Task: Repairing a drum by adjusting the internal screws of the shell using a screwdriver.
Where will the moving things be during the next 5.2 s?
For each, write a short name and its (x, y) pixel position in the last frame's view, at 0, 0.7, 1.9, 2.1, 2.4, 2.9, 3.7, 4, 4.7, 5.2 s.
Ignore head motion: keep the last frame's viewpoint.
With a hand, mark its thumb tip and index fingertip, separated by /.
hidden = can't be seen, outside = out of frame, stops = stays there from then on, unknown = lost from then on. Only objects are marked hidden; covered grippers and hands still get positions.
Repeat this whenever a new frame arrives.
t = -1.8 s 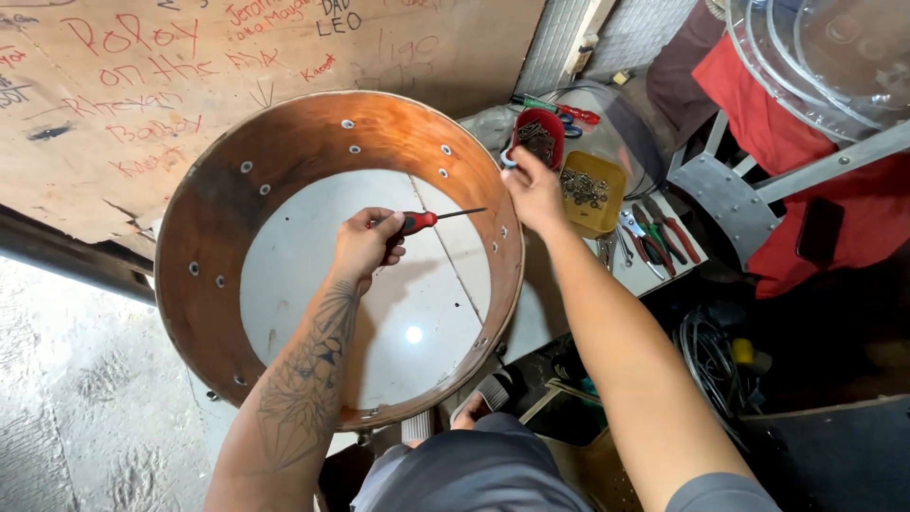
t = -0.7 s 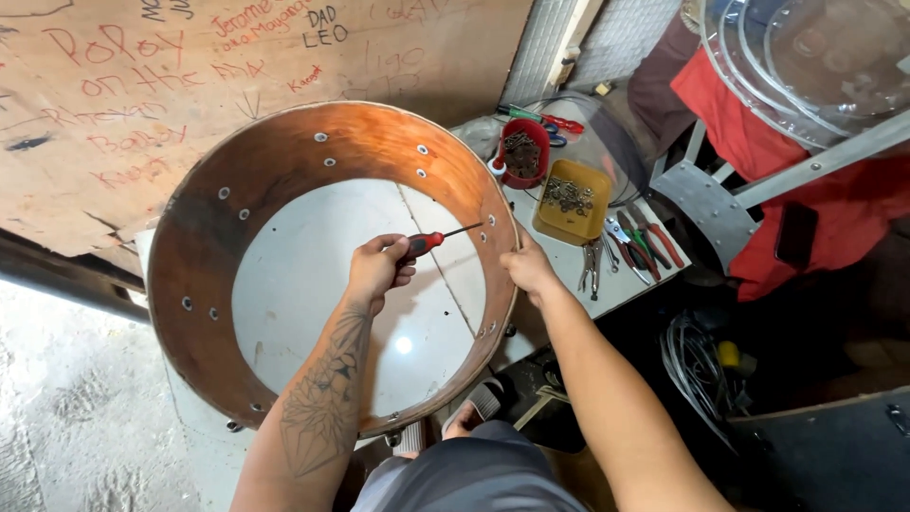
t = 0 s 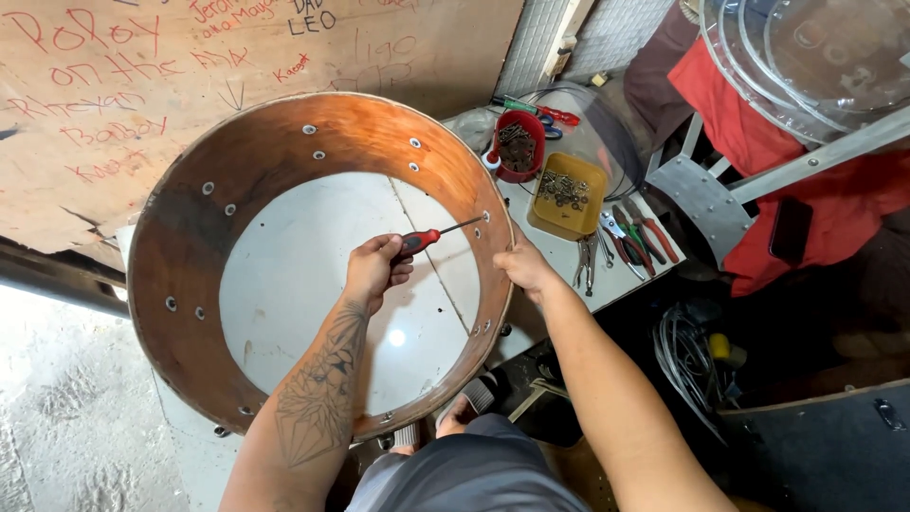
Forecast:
red and black screwdriver: (428, 238) (430, 242) (419, 238) (396, 236) (403, 234) (425, 247) (425, 237) (428, 236) (429, 235) (429, 242)
left hand: (398, 237)/(401, 240) (399, 237)/(409, 252) (398, 249)/(389, 233) (378, 240)/(365, 226) (370, 227)/(359, 222) (390, 239)/(382, 242) (390, 235)/(386, 238) (392, 236)/(388, 239) (385, 225)/(396, 243) (386, 237)/(399, 271)
right hand: (495, 268)/(500, 216) (492, 267)/(498, 218) (487, 274)/(509, 247) (492, 300)/(503, 257) (494, 226)/(502, 187) (500, 287)/(523, 251) (496, 268)/(496, 237) stops

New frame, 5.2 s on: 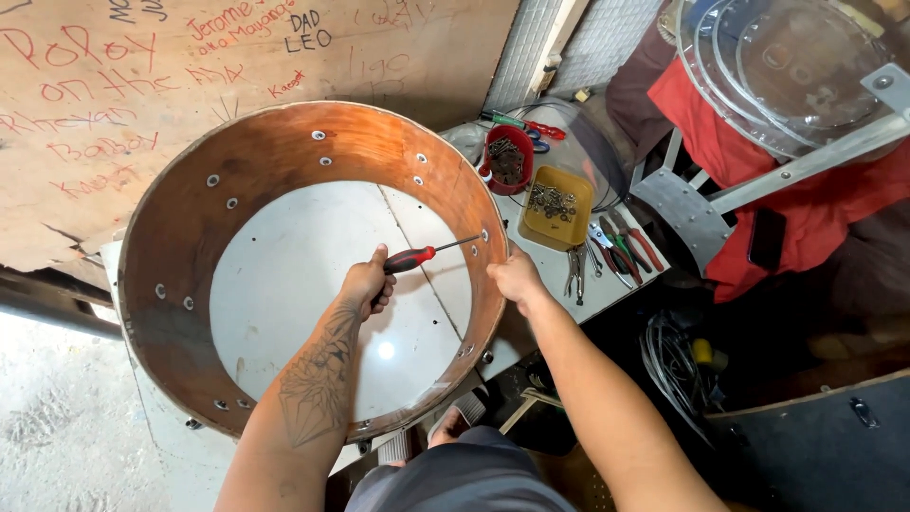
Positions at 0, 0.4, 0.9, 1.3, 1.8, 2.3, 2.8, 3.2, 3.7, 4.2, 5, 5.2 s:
red and black screwdriver: (424, 253) (424, 252) (425, 254) (425, 252) (425, 252) (423, 251) (383, 221) (390, 230) (417, 236) (416, 252) stops
left hand: (381, 249)/(394, 282) (384, 246)/(389, 280) (382, 247)/(395, 281) (378, 244)/(398, 278) (382, 243)/(400, 272) (382, 245)/(396, 274) (356, 221)/(357, 242) (358, 228)/(358, 242) (382, 235)/(385, 247) (381, 255)/(385, 266) (380, 253)/(385, 266) (377, 257)/(390, 276)
right hand: (489, 274)/(490, 248) (489, 275)/(486, 248) (487, 275)/(486, 248) (487, 276)/(487, 247) (487, 279)/(488, 249) (486, 272)/(489, 246) (479, 313)/(489, 276) (477, 226)/(480, 188) (488, 263)/(518, 241) (483, 287)/(488, 238) (483, 277)/(492, 217) (485, 273)/(503, 223)

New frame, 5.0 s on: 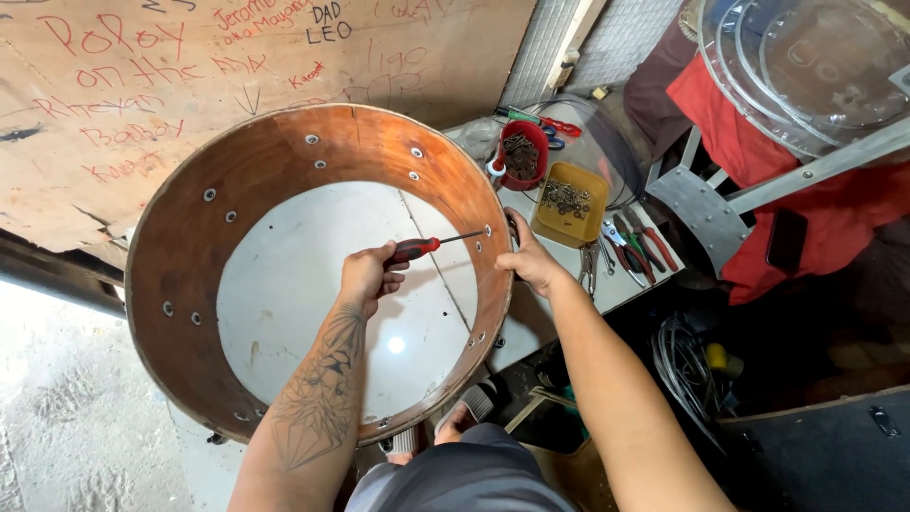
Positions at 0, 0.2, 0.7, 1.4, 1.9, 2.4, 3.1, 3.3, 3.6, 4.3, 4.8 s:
red and black screwdriver: (429, 245) (429, 248) (429, 250) (434, 250) (432, 252) (432, 251) (396, 215) (394, 221) (412, 232) (438, 234) (437, 236)
wooden drum shell: (320, 274) (320, 274) (320, 276) (322, 274) (320, 277) (321, 275) (327, 255) (331, 260) (335, 266) stops
left hand: (393, 242)/(397, 255) (389, 246)/(402, 265) (392, 247)/(403, 268) (397, 242)/(405, 254) (403, 249)/(404, 257) (404, 250)/(404, 256) (361, 213)/(359, 222) (365, 223)/(361, 229) (386, 235)/(382, 238) (400, 229)/(406, 235) (399, 230)/(406, 239)
right hand: (494, 268)/(505, 210) (496, 264)/(515, 216) (494, 261)/(500, 233) (494, 260)/(498, 233) (494, 262)/(499, 234) (492, 261)/(498, 234) (494, 246)/(505, 209) (491, 205)/(496, 172) (494, 230)/(530, 207) (496, 256)/(504, 225) (496, 257)/(506, 225)

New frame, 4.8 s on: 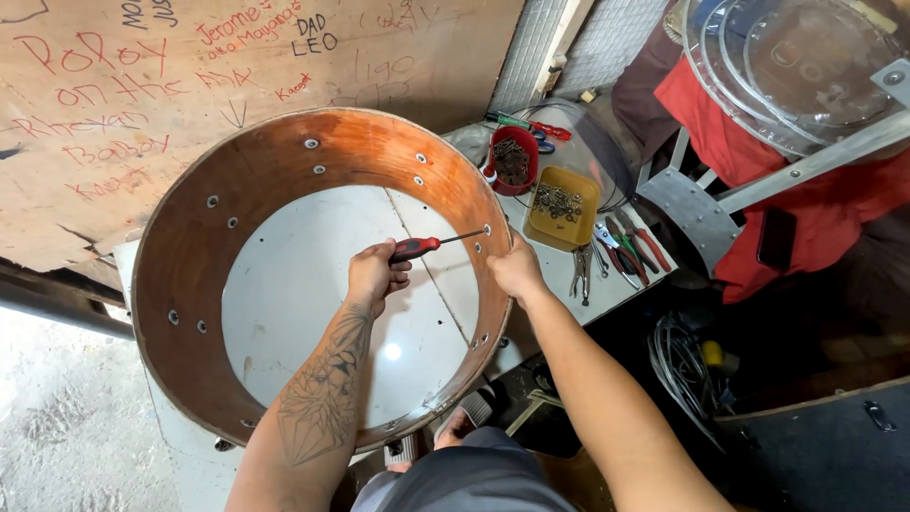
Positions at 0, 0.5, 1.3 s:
left hand: (390, 240)/(398, 249) (391, 251)/(403, 267) (394, 246)/(404, 263)

